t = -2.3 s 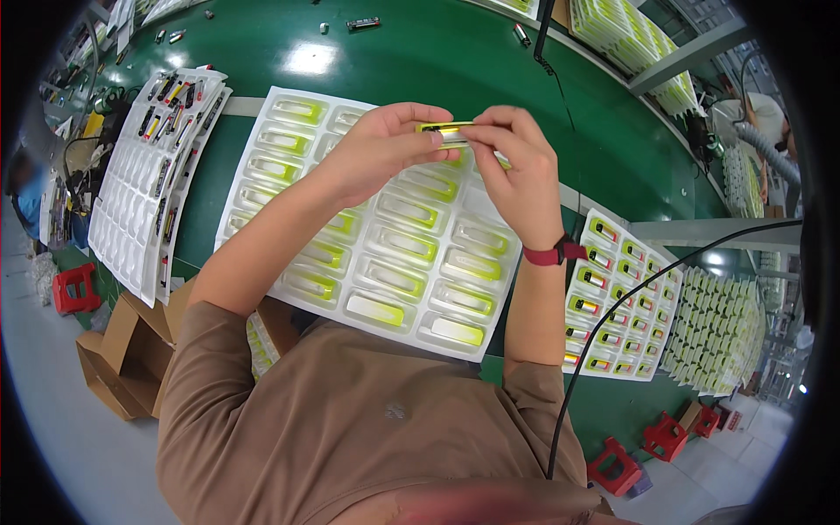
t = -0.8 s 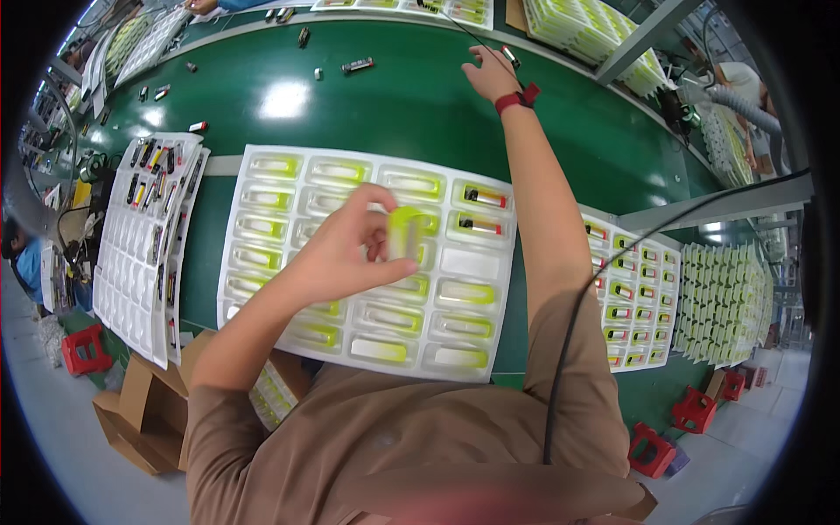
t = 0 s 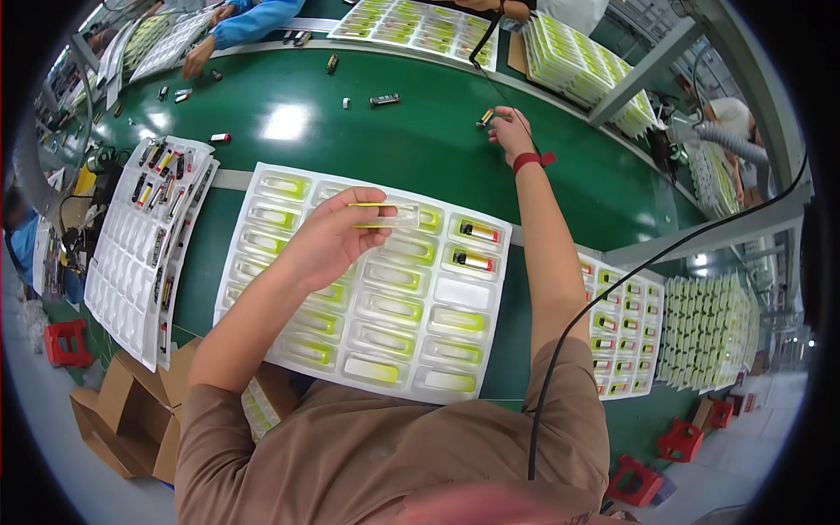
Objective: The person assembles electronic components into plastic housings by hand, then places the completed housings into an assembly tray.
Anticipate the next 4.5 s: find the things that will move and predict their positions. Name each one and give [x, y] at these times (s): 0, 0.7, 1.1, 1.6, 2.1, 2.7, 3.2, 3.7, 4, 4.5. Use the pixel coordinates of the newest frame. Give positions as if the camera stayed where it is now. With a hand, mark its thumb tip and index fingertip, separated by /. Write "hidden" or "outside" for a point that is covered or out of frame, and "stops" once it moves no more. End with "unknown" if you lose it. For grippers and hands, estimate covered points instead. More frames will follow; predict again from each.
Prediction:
lime-and-white plastic housing: [387, 214] [380, 202] [394, 187] [408, 194] [412, 194] [425, 187] [431, 213] [413, 284] [451, 197] [456, 200]
silver battery module with red cap: [487, 118] [466, 122] [450, 208] [411, 214] [419, 207] [435, 216] [442, 245] [449, 275] [453, 243] [456, 207]
left hand: [371, 214]/[380, 203] [357, 199]/[374, 190] [371, 188]/[387, 173] [373, 177]/[405, 178] [399, 194]/[409, 179] [401, 193]/[413, 160] [404, 204]/[412, 151] [401, 269]/[425, 192] [421, 196]/[428, 151] [425, 207]/[441, 160]
right hand: [494, 118]/[495, 108] [477, 125]/[474, 118] [461, 176]/[448, 169] [436, 189]/[439, 175] [436, 186]/[442, 167] [442, 198]/[455, 171] [448, 233]/[472, 212] [426, 311]/[457, 321] [470, 216]/[489, 185] [448, 201]/[453, 183]

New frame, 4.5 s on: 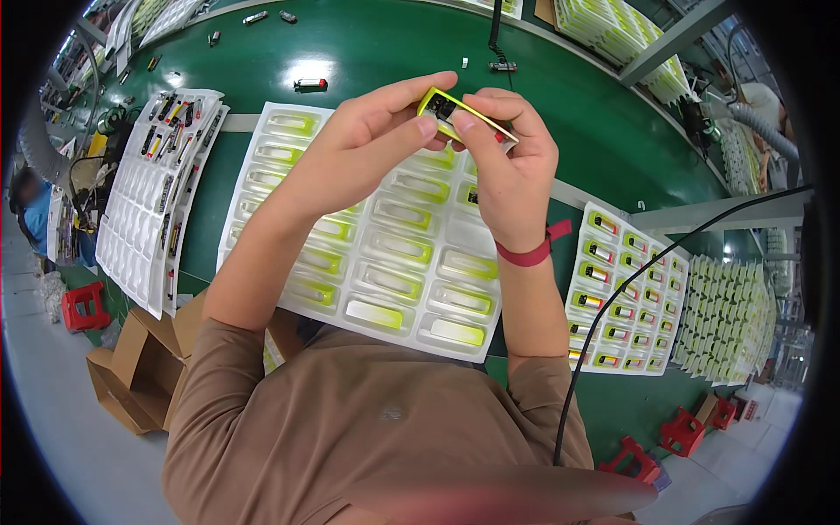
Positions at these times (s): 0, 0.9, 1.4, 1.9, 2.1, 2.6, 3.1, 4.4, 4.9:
lime-and-white plastic housing: [466, 121] [490, 218] [472, 228] stops
lime-and-white plastic housing: [469, 265] [469, 265] [467, 267] [375, 185] [391, 170] [397, 158] [398, 156] [394, 159] [400, 151]
silver battery module with red cap: [462, 118] [492, 218] [475, 228] stops
silver battery module with red cap: [311, 84] [311, 84] [311, 84] [398, 55] [396, 125] [376, 156] [376, 153] [415, 169] [392, 148]
left hand: [430, 125]/[450, 79] [444, 243]/[455, 232] [443, 259]/[465, 252] [356, 181]/[377, 173] [368, 151]/[393, 145] [370, 158]/[405, 143] [368, 152]/[408, 139] [391, 160]/[394, 158] [367, 145]/[411, 133]
right hand: [457, 121]/[462, 103] [505, 219]/[508, 214] [379, 94]/[380, 86] [412, 64]/[413, 58] [452, 141]/[449, 119] [433, 168]/[430, 156] [435, 170]/[426, 159] [452, 179]/[454, 163] [444, 158]/[440, 148]

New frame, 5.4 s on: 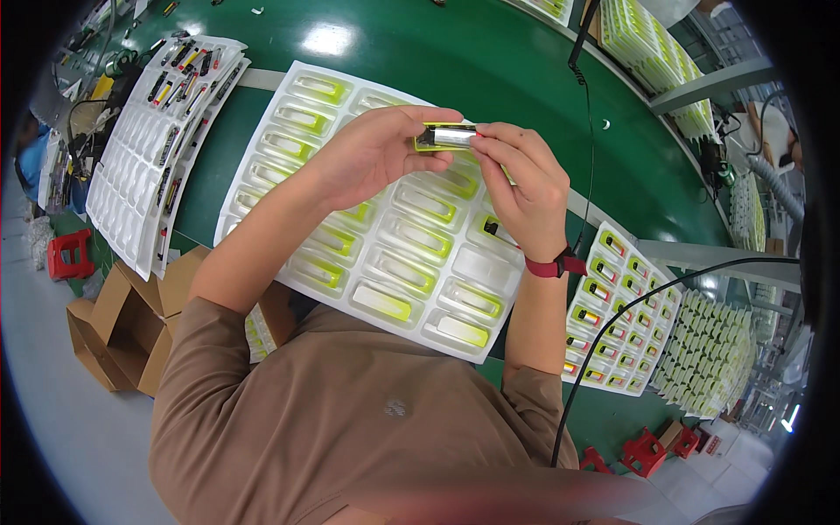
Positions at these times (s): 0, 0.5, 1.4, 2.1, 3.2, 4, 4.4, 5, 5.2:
lime-and-white plastic housing: [445, 136] [446, 131] [486, 253] [483, 267] stops
lime-and-white plastic housing: [471, 298] [471, 298] [471, 298] [464, 287] [378, 166] [424, 140] [429, 136] [425, 199] [425, 170]
silver battery module with red cap: [449, 135] [466, 179] [490, 254] [486, 268] stops
yellow-striped battery module with red cap: hidden hidden hidden [476, 3] [477, 19] [428, 138] [433, 135] [443, 169] [459, 220]
left hand: [421, 116]/[459, 121] [433, 141]/[452, 118] [464, 255]/[494, 214] [453, 299]/[480, 276] [355, 161]/[380, 150] [392, 117]/[424, 121] [413, 139]/[430, 122] [386, 184]/[423, 162] [399, 170]/[427, 136]
right hand: [481, 154]/[481, 143] [479, 149]/[486, 121] [517, 262]/[522, 251] [503, 61]/[512, 51] [483, 30]/[487, 21] [457, 149]/[457, 130] [457, 140]/[461, 115] [454, 204]/[455, 184] [473, 182]/[474, 155]

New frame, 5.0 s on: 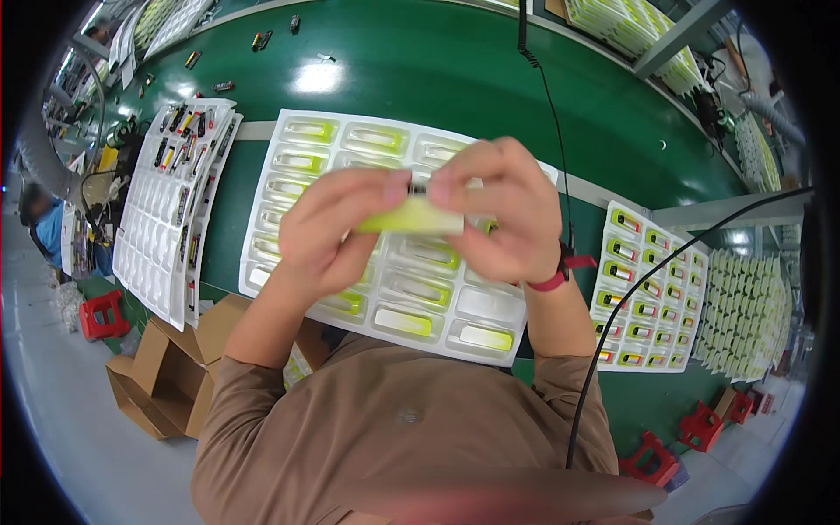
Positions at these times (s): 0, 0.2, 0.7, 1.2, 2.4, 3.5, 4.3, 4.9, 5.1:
lime-and-white plastic housing: [411, 217] [407, 190] [491, 296] [486, 305] stops
lime-and-white plastic housing: [484, 337] [484, 337] [484, 337] [493, 341] [292, 185] [409, 154] [410, 168] [395, 179] [389, 184]
yellow-striped battery module with red cap: [419, 186] [449, 230] [492, 296] [489, 306] stops
silver battery module with red cap: [224, 87] [224, 87] [224, 87] [224, 87] [274, 86] [401, 156] hidden hidden hidden
left hand: [374, 210]/[398, 184] [385, 195]/[401, 159] [462, 347]/[473, 342] [465, 337]/[502, 320] [255, 198]/[287, 171] [373, 143]/[408, 135] [394, 183]/[404, 151] [362, 193]/[384, 162] [355, 198]/[378, 168]
right hand: [438, 216]/[428, 198] [452, 191]/[443, 166] [515, 301]/[518, 293] [518, 230]/[523, 221] [307, 75]/[296, 65] [441, 160]/[431, 149] [442, 180]/[433, 153] [435, 192]/[407, 161] [428, 195]/[401, 170]

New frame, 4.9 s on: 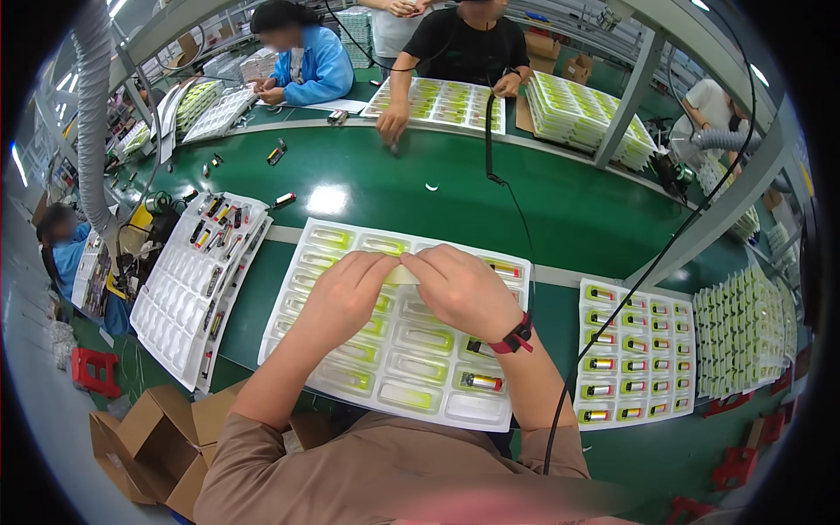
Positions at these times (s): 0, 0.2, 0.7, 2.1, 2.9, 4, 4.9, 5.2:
lime-and-white plastic housing: [400, 274] [396, 278] [407, 274] [473, 413] stops
lime-and-white plastic housing: [407, 395] [407, 395] [407, 395] [407, 395] [407, 395] [382, 306] [389, 287] [389, 281]
silver battery module with red cap: hidden hidden [409, 278] [475, 413] stops
silver battery module with red cap: [283, 201] [283, 201] [283, 201] [283, 201] hidden [404, 299] [393, 285] [397, 321]
left hand: [375, 285]/[393, 259] [370, 288]/[388, 263] [396, 282]/[415, 264] [418, 388]/[424, 374] [412, 389]/[416, 376] [375, 305]/[383, 294] [382, 297]/[394, 271] [377, 293]/[386, 269]
right hand: [430, 282]/[409, 257] [425, 284]/[405, 263] [430, 280]/[424, 263] [469, 288]/[469, 281] [348, 190]/[345, 182] [430, 303]/[426, 288] [412, 287]/[408, 266] [411, 289]/[409, 268]

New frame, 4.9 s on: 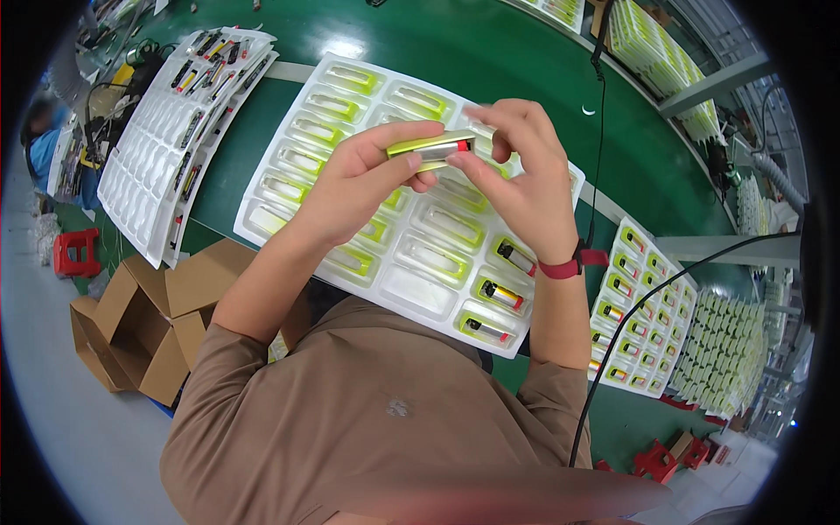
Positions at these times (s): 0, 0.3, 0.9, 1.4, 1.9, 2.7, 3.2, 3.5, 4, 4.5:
lime-and-white plastic housing: [430, 150] [432, 143] [418, 279] [414, 296] stops
lime-and-white plastic housing: [437, 259] [437, 259] [437, 259] [437, 259] [437, 259] hidden hidden hidden [383, 152] [416, 172]
silver battery module with red cap: [440, 150] [433, 198] [420, 283] [416, 297] stops
black and yellow battery module: outside outside outside outside outside [163, 107] [177, 118] stops
yellow-striped battery module with red cap: hidden hidden hidden [249, 23] [249, 23] [249, 23] [278, 26] [285, 19] [422, 75] [447, 139]
left hand: [418, 162]/[440, 131] [411, 155]/[429, 126] [389, 275]/[417, 262] [402, 301]/[411, 289] [397, 273]/[412, 258] [433, 269]/[444, 260] [428, 279]/[440, 264] [421, 285]/[441, 268] [355, 148]/[375, 137] [414, 163]/[431, 145]
right hand: [466, 158]/[468, 130] [461, 160]/[465, 133] [494, 199]/[497, 180] [419, 23]/[415, 4] [431, 20]/[434, 19] [190, 86]/[178, 80] [294, 30]/[285, 20] [300, 22]/[300, 20] [448, 88]/[438, 76] [473, 167]/[459, 138]

